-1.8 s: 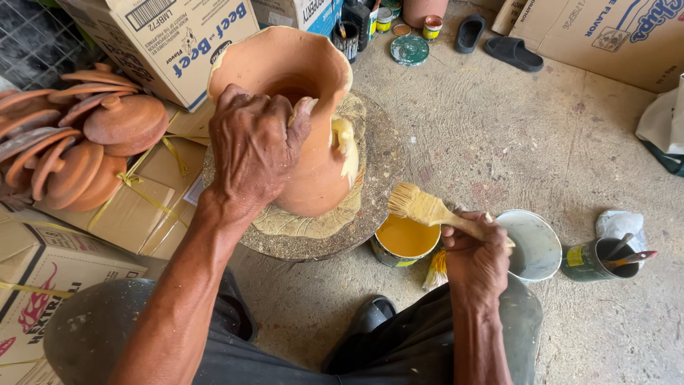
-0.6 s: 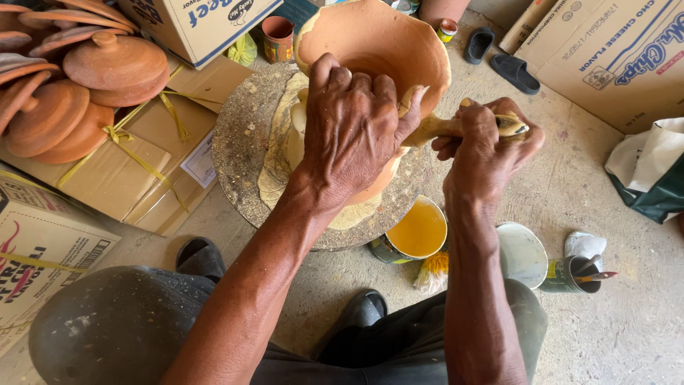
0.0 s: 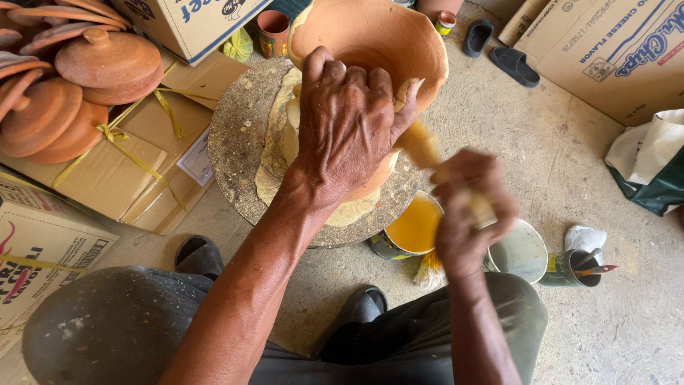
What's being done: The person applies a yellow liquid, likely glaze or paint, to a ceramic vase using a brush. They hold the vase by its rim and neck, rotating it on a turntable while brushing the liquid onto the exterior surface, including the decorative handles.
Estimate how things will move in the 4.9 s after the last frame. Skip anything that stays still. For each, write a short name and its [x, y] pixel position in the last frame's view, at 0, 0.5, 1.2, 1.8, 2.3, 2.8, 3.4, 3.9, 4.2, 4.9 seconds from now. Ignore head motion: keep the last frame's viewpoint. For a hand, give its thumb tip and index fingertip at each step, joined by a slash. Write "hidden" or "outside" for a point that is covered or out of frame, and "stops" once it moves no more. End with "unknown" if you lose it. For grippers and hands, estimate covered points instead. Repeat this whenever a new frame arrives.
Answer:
terracotta vase with handles: [358, 98] [364, 99] [376, 102] [344, 92] [338, 90] [337, 89] [336, 91] [330, 90] [337, 87] [344, 92]
wide yellow-coated paintbrush: [444, 171] [455, 173] [496, 167] [436, 104] [507, 59] [457, 94] [422, 101] [391, 130] [445, 93] [538, 147]
round speckled turntable: [315, 153] [315, 153] [369, 157] [350, 155] [341, 155] [341, 155] [341, 155] [341, 155] [341, 155] [336, 155]
left hand: [417, 84]/[372, 98] [416, 85]/[374, 103] [375, 60]/[341, 101] [305, 5]/[285, 55] outside/[282, 43] outside/[277, 41] outside/[271, 44] [295, 3]/[283, 33] outside/[305, 21] [338, 29]/[320, 62]
right hand: [450, 176]/[440, 183] [482, 169]/[463, 178] [537, 183]/[526, 181] [447, 113]/[438, 111] [531, 79]/[535, 66] [476, 104]/[472, 101] [446, 121]/[436, 118] [414, 142]/[403, 135] [462, 111]/[462, 99] [575, 155]/[568, 170]

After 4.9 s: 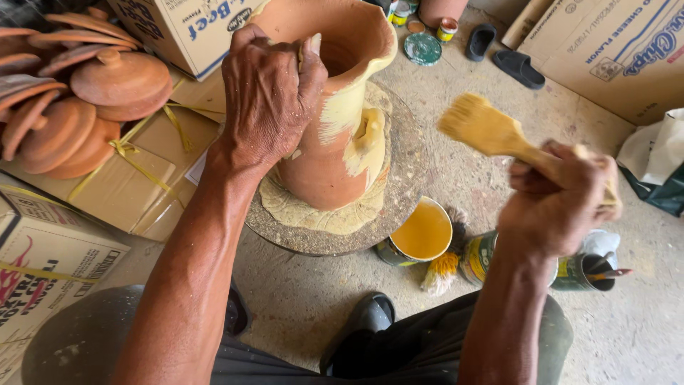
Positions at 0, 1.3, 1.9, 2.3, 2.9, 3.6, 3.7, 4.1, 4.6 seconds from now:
terracotta vase with handles: [324, 105] [341, 115] [335, 122] [332, 123] [336, 126] [352, 126] [355, 126] [353, 113] [362, 111]
wide yellow-coated paintbrush: [524, 150] [427, 213] [445, 215] [454, 226] [442, 212] [470, 229] [466, 232] [472, 236] [523, 202]
left hand: [312, 44]/[299, 76] [312, 94]/[312, 98] [323, 95]/[328, 93] [314, 101]/[324, 93] [329, 94]/[333, 89] [332, 92]/[318, 109] [333, 92]/[318, 109] [344, 90]/[330, 108] [371, 87]/[352, 102]
right hand: [561, 157]/[555, 172] [423, 215]/[418, 218] [450, 201]/[451, 205] [461, 209]/[457, 216] [454, 208]/[450, 206] [474, 230]/[472, 231] [467, 235]/[465, 232] [481, 223]/[479, 228] [554, 204]/[550, 212]

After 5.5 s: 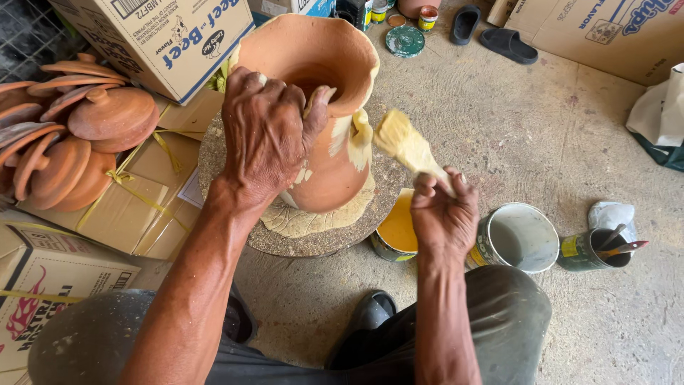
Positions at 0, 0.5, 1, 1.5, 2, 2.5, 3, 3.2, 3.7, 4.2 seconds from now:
terracotta vase with handles: [315, 115] [307, 112] [291, 105] [282, 106] [285, 105] [293, 106] [296, 105] [300, 103] [310, 102] [303, 107]
wide yellow-coated paintbrush: [425, 163] [385, 156] [388, 98] [367, 92] [384, 85] [370, 139] [402, 127] [402, 154] [427, 149] [425, 150]
round speckled turntable: [301, 166] [293, 166] [276, 166] [256, 164] [250, 164] [262, 167] [270, 167] [277, 167] [296, 168] [301, 169]
left hand: [327, 92]/[292, 119] [306, 50]/[278, 87] [318, 50]/[285, 92] [315, 46]/[280, 83] [316, 46]/[279, 86] [317, 39]/[281, 83] [318, 33]/[282, 79] [312, 32]/[280, 72] [307, 31]/[272, 67] [280, 35]/[255, 73]
right hand: [462, 176]/[462, 181] [415, 153]/[414, 152] [411, 88]/[404, 96] [373, 78]/[373, 81] [401, 72]/[399, 81] [396, 134]/[388, 140] [440, 132]/[434, 132] [433, 154]/[430, 153] [451, 151]/[450, 152] [472, 157]/[461, 159]

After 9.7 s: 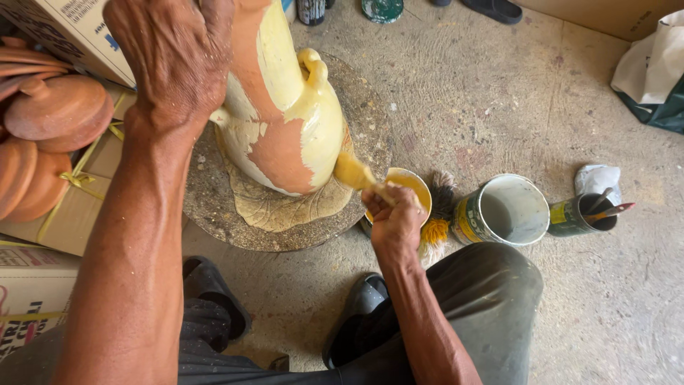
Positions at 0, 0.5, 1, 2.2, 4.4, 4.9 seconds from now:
terracotta vase with handles: [273, 88] [263, 73] [289, 89] [280, 94] [272, 82] [270, 78]
wide yellow-coated paintbrush: [374, 186] [441, 173] [462, 173] [447, 162] [328, 125] [345, 106]
round speckled turntable: [286, 150] [286, 150] [286, 150] [274, 140] [291, 142] [271, 142]
left hand: outside/[194, 38] [218, 16]/[209, 65] [307, 61]/[271, 95] [265, 15]/outside outside unknown
right hand: [392, 188]/[390, 187] [474, 183]/[471, 183] [500, 183]/[485, 184] [482, 178]/[480, 173] [357, 131]/[357, 127] [365, 116]/[363, 111]

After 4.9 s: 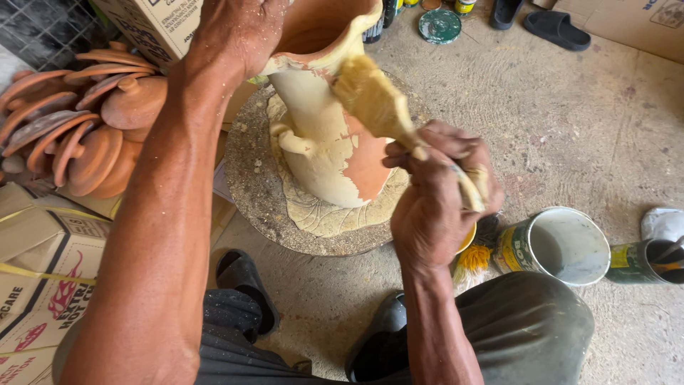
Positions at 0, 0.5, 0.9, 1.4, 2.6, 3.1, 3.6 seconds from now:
wide yellow-coated paintbrush: [406, 134] [334, 144] [336, 135] [410, 121] [443, 104] [367, 145] [407, 128]
right hand: [425, 145]/[424, 139] [356, 170]/[355, 160] [343, 158]/[348, 155] [417, 126]/[414, 131] [466, 108]/[464, 109] [381, 153]/[372, 164] [409, 142]/[403, 145]

